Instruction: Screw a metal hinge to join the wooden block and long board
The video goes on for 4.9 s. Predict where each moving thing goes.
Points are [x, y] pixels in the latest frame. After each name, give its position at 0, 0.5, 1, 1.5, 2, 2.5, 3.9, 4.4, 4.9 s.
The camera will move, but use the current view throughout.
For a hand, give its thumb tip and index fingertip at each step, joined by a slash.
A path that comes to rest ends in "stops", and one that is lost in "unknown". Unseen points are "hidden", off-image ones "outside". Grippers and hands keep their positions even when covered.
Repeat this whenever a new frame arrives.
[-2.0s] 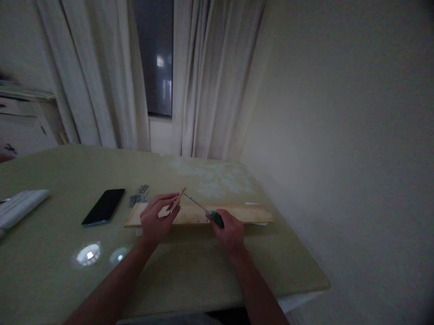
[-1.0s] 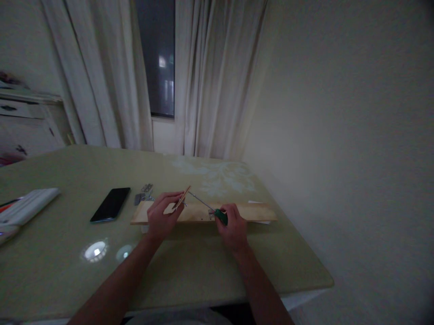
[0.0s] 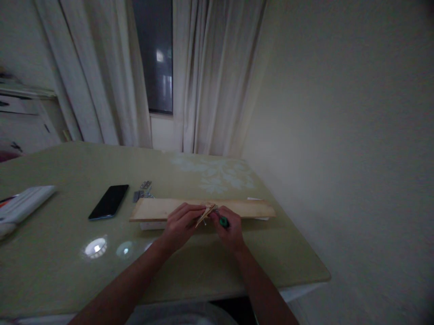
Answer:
green-handled screwdriver: [221, 218] [221, 215] [218, 217] [195, 182] [185, 174] [199, 211] [194, 216] [203, 208] [208, 203]
small square wooden block: [205, 215] [205, 212] [200, 207] [191, 212] [185, 206] [175, 189] [169, 189] [175, 188] [175, 189]
left hand: [202, 215]/[208, 213] [201, 214]/[207, 212] [197, 207]/[200, 206] [186, 219]/[190, 214] [183, 206]/[183, 203] [174, 191]/[174, 194] [170, 191]/[173, 186] [173, 194]/[177, 187] [175, 194]/[180, 188]
right hand: [212, 214]/[211, 221] [212, 211]/[209, 219] [211, 214]/[207, 217] [187, 187]/[192, 193] [176, 174]/[179, 179] [192, 214]/[193, 219] [186, 219]/[195, 226] [200, 207]/[205, 210] [209, 204]/[209, 200]

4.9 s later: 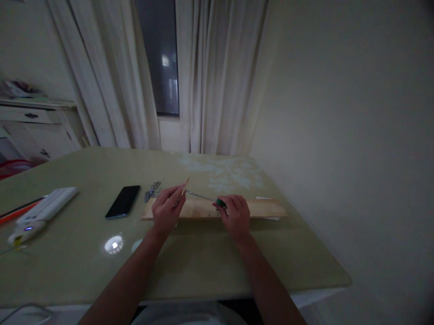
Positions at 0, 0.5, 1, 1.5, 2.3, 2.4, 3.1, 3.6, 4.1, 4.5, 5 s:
green-handled screwdriver: [216, 202] [214, 204] [208, 203] [210, 204] [209, 204] [209, 203] [210, 203] [211, 202] [211, 204] [214, 204] [220, 214]
small square wooden block: [183, 189] [184, 191] [176, 187] [177, 191] [176, 191] [178, 189] [175, 192] [175, 191] [177, 192] [180, 191] [197, 199]
small metal screw: [187, 191] [190, 191] [182, 186] [185, 188] [185, 189] [184, 186] [184, 187] [185, 189] [186, 188] [187, 190] [202, 204]
left hand: [183, 194]/[187, 188] [185, 192]/[186, 187] [180, 189]/[180, 184] [181, 189]/[180, 183] [179, 190]/[180, 183] [180, 190]/[180, 183] [180, 190]/[183, 182] [179, 190]/[180, 181] [180, 190]/[183, 182] [182, 191]/[185, 184] [196, 203]/[202, 194]
right hand: [216, 203]/[217, 200] [210, 206]/[220, 206] [211, 207]/[210, 203] [211, 208]/[212, 207] [211, 206]/[214, 205] [211, 207]/[214, 205] [211, 207]/[213, 202] [213, 205]/[215, 199] [212, 206]/[216, 203] [217, 203]/[218, 203] [207, 213]/[210, 206]

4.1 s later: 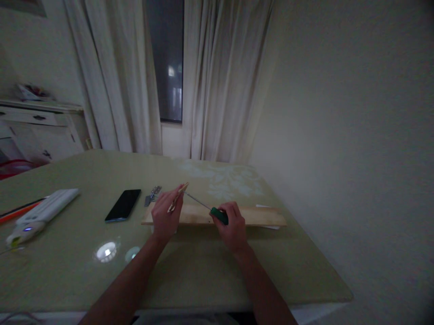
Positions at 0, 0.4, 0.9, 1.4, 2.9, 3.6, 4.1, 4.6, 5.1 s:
green-handled screwdriver: [212, 210] [214, 210] [220, 220] [214, 223] [189, 178] [232, 217] [239, 215] [239, 216] [252, 211]
small square wooden block: [178, 197] [181, 195] [197, 204] [195, 201] [201, 217] [211, 221] [214, 226] [212, 223] [179, 183]
small metal screw: [187, 193] [188, 195] [203, 209] hidden hidden hidden hidden hidden hidden
left hand: [182, 195]/[185, 187] [183, 196]/[187, 189] [197, 208]/[204, 199] [195, 204]/[200, 198] [193, 218]/[197, 214] [211, 213]/[210, 210] [213, 217]/[211, 218] [210, 214]/[209, 214] [177, 177]/[174, 177]
right hand: [213, 212]/[216, 209] [218, 209]/[219, 209] [207, 219]/[210, 212] [208, 219]/[208, 221] [179, 182]/[183, 187] [219, 219]/[221, 220] [227, 215]/[228, 222] [225, 215]/[226, 223] [257, 204]/[241, 208]

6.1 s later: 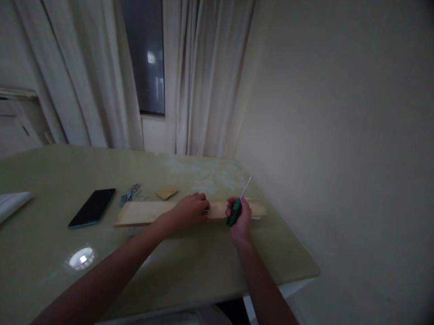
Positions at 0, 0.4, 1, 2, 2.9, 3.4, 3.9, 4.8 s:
green-handled screwdriver: [239, 202] [239, 203] [240, 203] [256, 204] [283, 209] stops
left hand: [207, 218]/[207, 214] [205, 219]/[206, 220] [149, 188]/[149, 187] [168, 187]/[167, 181] [206, 223]/[209, 200] [208, 224]/[215, 197] [208, 223]/[216, 202] [209, 217]/[215, 195]
right hand: [242, 196]/[231, 201] [242, 196]/[232, 202] [242, 197]/[233, 203] [264, 198]/[253, 201] [276, 203]/[276, 208] [274, 206]/[273, 208] [274, 205]/[273, 209] [274, 204]/[270, 206]

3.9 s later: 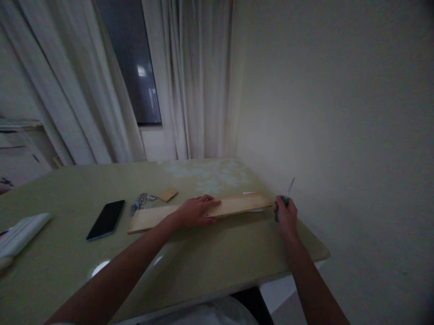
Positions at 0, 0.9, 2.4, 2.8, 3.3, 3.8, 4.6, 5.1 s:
green-handled screwdriver: [286, 200] [287, 200] [254, 208] [243, 199] [261, 200] [241, 222] stops
small square wooden block: [167, 194] [167, 194] [167, 194] [167, 194] [167, 194] [172, 195] [198, 216] [196, 215]
long wooden board: [204, 210] [204, 210] [196, 226] [186, 220] [203, 210] stops
left hand: [216, 221]/[221, 200] [215, 216]/[219, 193] [132, 265]/[152, 230] [128, 258]/[143, 229] [156, 239]/[167, 213] [175, 201]/[173, 194] [194, 226]/[206, 206] [153, 192]/[152, 194]
right hand: [277, 195]/[278, 199] [277, 194]/[275, 197] [265, 219]/[250, 206] [254, 213]/[240, 201] [269, 220]/[255, 201] [229, 224]/[224, 222] [231, 222]/[227, 230] [234, 221]/[229, 229]

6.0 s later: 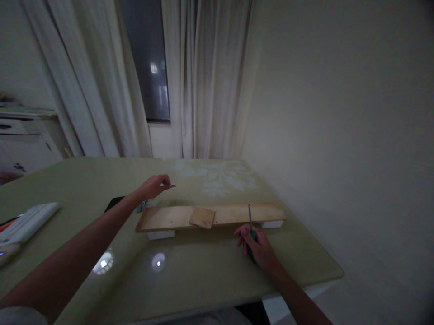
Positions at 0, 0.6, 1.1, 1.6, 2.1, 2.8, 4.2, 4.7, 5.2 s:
green-handled screwdriver: [252, 232] [240, 216] [237, 224] [231, 215] [232, 212] [231, 214] hidden hidden hidden
small square wooden block: [203, 217] [203, 217] [202, 218] [203, 220] [205, 222] [201, 221] [166, 202] [175, 208] [184, 221]
metal hinge: [169, 187] [221, 219] [222, 223] [217, 214] [216, 211] [213, 213] [175, 194] [185, 203] [193, 221]
left hand: [173, 187]/[169, 188] [223, 214]/[225, 212] [203, 221]/[199, 208] [208, 217]/[206, 216] [210, 215]/[205, 215] [211, 214]/[208, 213] [170, 194]/[169, 193] [180, 204]/[179, 200] [193, 220]/[195, 217]
right hand: [241, 227]/[235, 235] [222, 217]/[224, 218] [225, 222]/[225, 223] [217, 210]/[219, 212] stops

